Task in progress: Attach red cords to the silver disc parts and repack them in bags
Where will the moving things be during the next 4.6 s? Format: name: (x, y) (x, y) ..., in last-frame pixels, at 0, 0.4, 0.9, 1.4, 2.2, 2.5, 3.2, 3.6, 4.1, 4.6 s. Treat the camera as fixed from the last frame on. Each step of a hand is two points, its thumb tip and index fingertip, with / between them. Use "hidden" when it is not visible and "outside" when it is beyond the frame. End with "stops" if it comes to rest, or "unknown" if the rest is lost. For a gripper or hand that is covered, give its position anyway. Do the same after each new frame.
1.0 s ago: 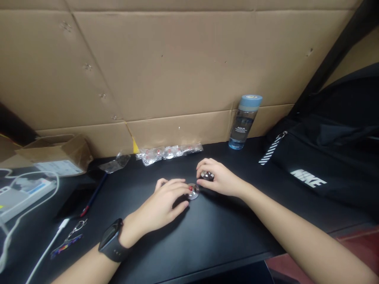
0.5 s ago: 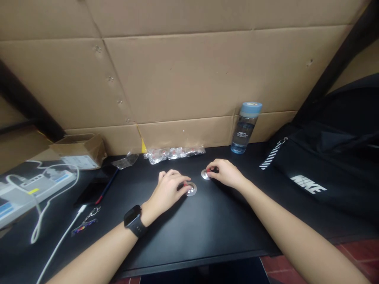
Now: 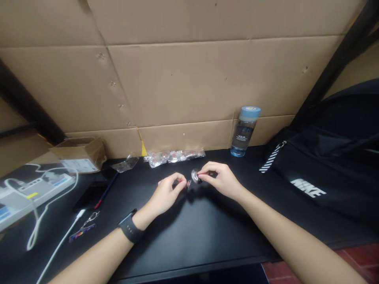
silver disc with red cord: (189, 184) (188, 182) (188, 183) (200, 171) (209, 165) (209, 164) (207, 188) (205, 190) (203, 190) (194, 190)
silver disc with red cord: (195, 176) (190, 180) (189, 182) (202, 170) (210, 164) (210, 163) (208, 186) (206, 189) (204, 189) (195, 189)
small clear plastic bag: (126, 164) (126, 164) (126, 164) (121, 165) (173, 181) (199, 189) (190, 188) (191, 186) (191, 191) (187, 192)
left hand: (187, 181)/(186, 186) (189, 181)/(188, 184) (189, 181)/(189, 181) (152, 167)/(149, 161) (167, 178)/(176, 165) (193, 212)/(202, 203) (189, 200)/(194, 188) (188, 198)/(192, 184) stops
right hand: (199, 176)/(198, 177) (193, 183)/(191, 183) (190, 189)/(185, 179) (200, 177)/(197, 167) (208, 169)/(204, 158) (208, 171)/(206, 158) (205, 195)/(202, 191) (202, 198)/(199, 193) (200, 199)/(198, 192) (193, 197)/(190, 190)

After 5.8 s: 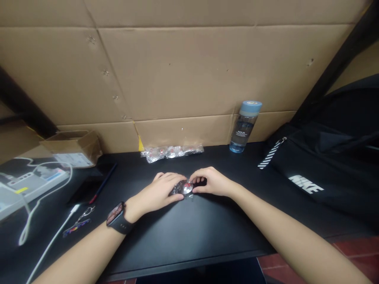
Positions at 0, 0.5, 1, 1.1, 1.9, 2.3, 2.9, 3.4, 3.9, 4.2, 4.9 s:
silver disc with red cord: (187, 189) (185, 189) (181, 186) (181, 185) (175, 185) (174, 180) (174, 178) (181, 178) (185, 181) stops
silver disc with red cord: (188, 188) (185, 187) (182, 185) (182, 185) (176, 184) (175, 180) (175, 177) (183, 178) (186, 181) stops
small clear plastic bag: (184, 189) (182, 189) (182, 186) (181, 185) (180, 184) (180, 181) (181, 176) (182, 175) (185, 175) (185, 179) (184, 182)
left hand: (183, 197)/(187, 182) (182, 196)/(187, 183) (180, 196)/(184, 177) (178, 194)/(182, 175) (177, 195)/(182, 176) (178, 185)/(180, 177) (176, 176)/(177, 178) (178, 173)/(176, 173) (177, 174)/(175, 175) (178, 181)/(175, 168) (177, 183)/(181, 174)
right hand: (192, 194)/(188, 184) (188, 190)/(184, 179) (187, 187)/(181, 174) (188, 186)/(183, 174) (193, 187)/(189, 186) (195, 178)/(188, 179) (194, 181)/(187, 174) (190, 178)/(191, 179) (193, 174)/(196, 179) (194, 182)/(197, 185) (191, 185)/(186, 178)

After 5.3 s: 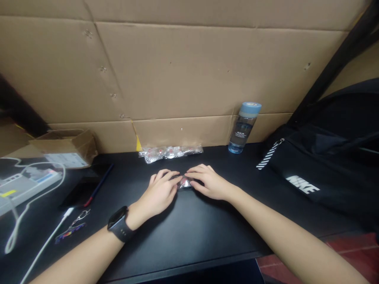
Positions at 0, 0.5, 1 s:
silver disc with red cord: (184, 183) (182, 178) (179, 142)
silver disc with red cord: (185, 182) (183, 178) (180, 141)
small clear plastic bag: (184, 183) (181, 178) (178, 142)
left hand: (175, 185)/(183, 178) (169, 182)/(176, 173) (170, 182)/(173, 170)
right hand: (191, 184)/(184, 178) (190, 178)/(185, 177) (187, 143)/(182, 140)

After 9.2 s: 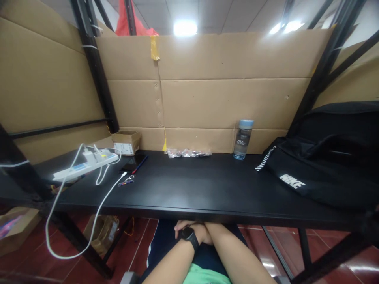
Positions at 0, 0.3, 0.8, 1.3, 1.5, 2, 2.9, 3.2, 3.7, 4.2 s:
clear bag of silver disc parts: hidden hidden hidden hidden hidden hidden hidden hidden (181, 165) (202, 210)

